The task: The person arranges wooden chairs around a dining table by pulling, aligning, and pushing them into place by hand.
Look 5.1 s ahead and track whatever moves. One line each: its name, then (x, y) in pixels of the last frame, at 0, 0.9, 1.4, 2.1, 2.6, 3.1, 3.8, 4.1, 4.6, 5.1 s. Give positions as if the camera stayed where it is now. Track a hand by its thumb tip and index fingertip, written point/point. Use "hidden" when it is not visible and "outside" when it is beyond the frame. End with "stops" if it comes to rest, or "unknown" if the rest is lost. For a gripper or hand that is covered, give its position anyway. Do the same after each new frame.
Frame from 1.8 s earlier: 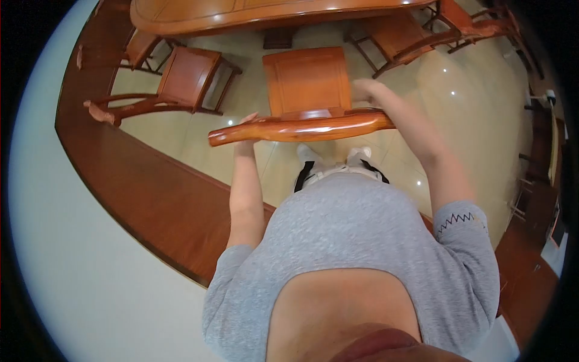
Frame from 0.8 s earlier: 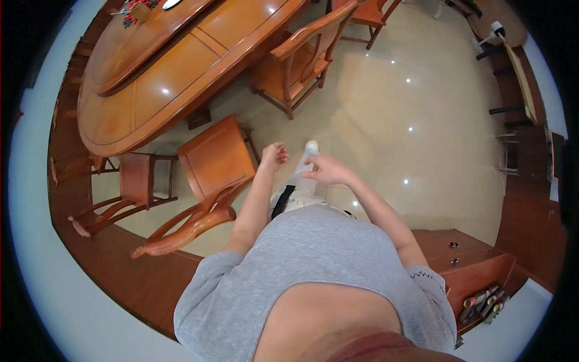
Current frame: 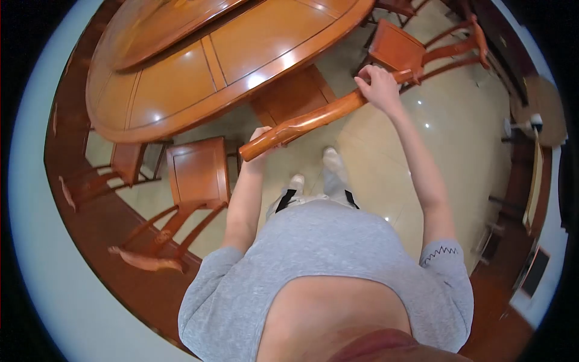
wooden dining chair: (299, 107) (318, 122) (334, 154) (338, 167) stops
left hand: (273, 129)/(280, 132) (294, 159)/(295, 162) (320, 206)/(319, 205) (322, 215)/(322, 213) (321, 211)/(324, 213) (320, 211)/(325, 212) stops
right hand: (358, 76)/(363, 72) (389, 130)/(388, 121) (403, 171)/(402, 167) (409, 181)/(410, 175) stops

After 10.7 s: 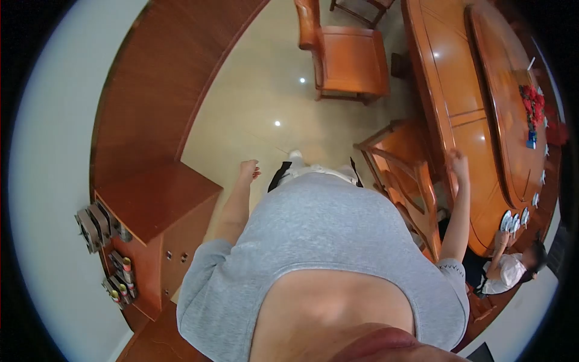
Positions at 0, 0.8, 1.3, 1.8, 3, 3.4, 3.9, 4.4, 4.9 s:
wooden dining chair: (337, 59) (348, 46) (351, 58) (350, 44) (365, 40) (367, 43) (365, 47) (363, 44) (374, 49)
left hand: (257, 160)/(256, 163) (239, 77)/(238, 81) outside outside outside outside (357, 1)/outside outside outside/(278, 1)
right hand: (446, 152)/(446, 154) (331, 57)/(329, 63) (349, 79)/(340, 74) (348, 61)/(344, 62) (372, 40)/(369, 39) (370, 41)/(369, 41) (377, 45)/(372, 45) (378, 45)/(372, 47) (357, 77)/(356, 81)

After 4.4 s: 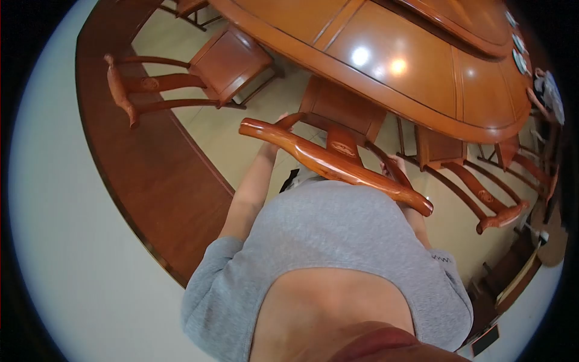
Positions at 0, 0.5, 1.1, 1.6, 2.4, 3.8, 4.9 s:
wooden dining chair: (340, 127) (320, 113) stops
wooden dining chair: (213, 72) (213, 72) (213, 72) (213, 72) (204, 69) (218, 59) (220, 59)
left hand: (283, 115)/(292, 116) (252, 190)/(252, 191) (227, 193)/(229, 193) (183, 184)/(186, 184) (149, 143)/(152, 144) (161, 43)/(171, 41) (168, 31)/(176, 33)
right hand: (391, 156)/(386, 158) (389, 172)/(388, 172) (248, 125)/(255, 125) (145, 103)/(159, 90) (141, 112)/(148, 90) (175, 61)/(177, 59) (178, 48)/(177, 48)

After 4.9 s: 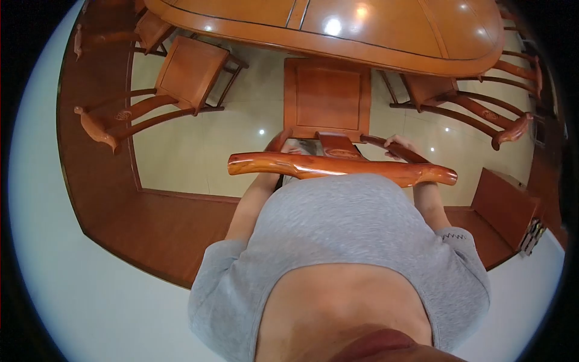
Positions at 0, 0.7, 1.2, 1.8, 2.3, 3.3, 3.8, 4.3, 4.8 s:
wooden dining chair: (329, 118) (330, 117) (322, 102) (310, 98) (310, 98) (310, 105) (310, 109) stops
left hand: (293, 142)/(294, 136) (287, 134)/(286, 138) (272, 128)/(276, 131) (269, 139)/(275, 140) (277, 142)/(284, 146) (282, 135)/(288, 143) (278, 138)/(283, 139) stops
right hand: (393, 146)/(390, 147) (392, 151)/(388, 152) (392, 155)/(389, 156) (392, 159)/(388, 157) (392, 149)/(388, 147) (392, 136)/(389, 135) (396, 136)/(393, 134) (398, 137)/(393, 132) (394, 140)/(391, 133)

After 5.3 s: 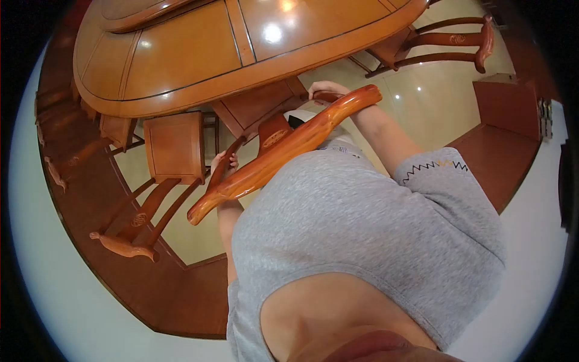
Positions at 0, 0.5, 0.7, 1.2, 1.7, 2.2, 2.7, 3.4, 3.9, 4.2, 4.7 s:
wooden dining chair: (269, 122) (268, 118) (268, 111) (271, 110) (270, 112) (269, 111) (264, 111) (249, 110) (240, 119) stops
left hand: (236, 152)/(242, 155) (221, 142)/(227, 144) (218, 137)/(223, 142) (217, 127)/(221, 132) (217, 129)/(221, 134) (200, 137)/(212, 133) (184, 145)/(192, 138) (193, 155)/(201, 155) (228, 252)/(234, 251) (218, 259)/(222, 258) (215, 271)/(219, 270)
right hand: (316, 93)/(317, 97) (319, 97)/(319, 101) (318, 97)/(316, 98) (321, 100)/(317, 100) (318, 101)/(316, 103) (319, 100)/(317, 105) (314, 113)/(314, 117) (242, 129)/(246, 130) (246, 153)/(251, 154) (150, 197)/(155, 185) (132, 217)/(130, 204)

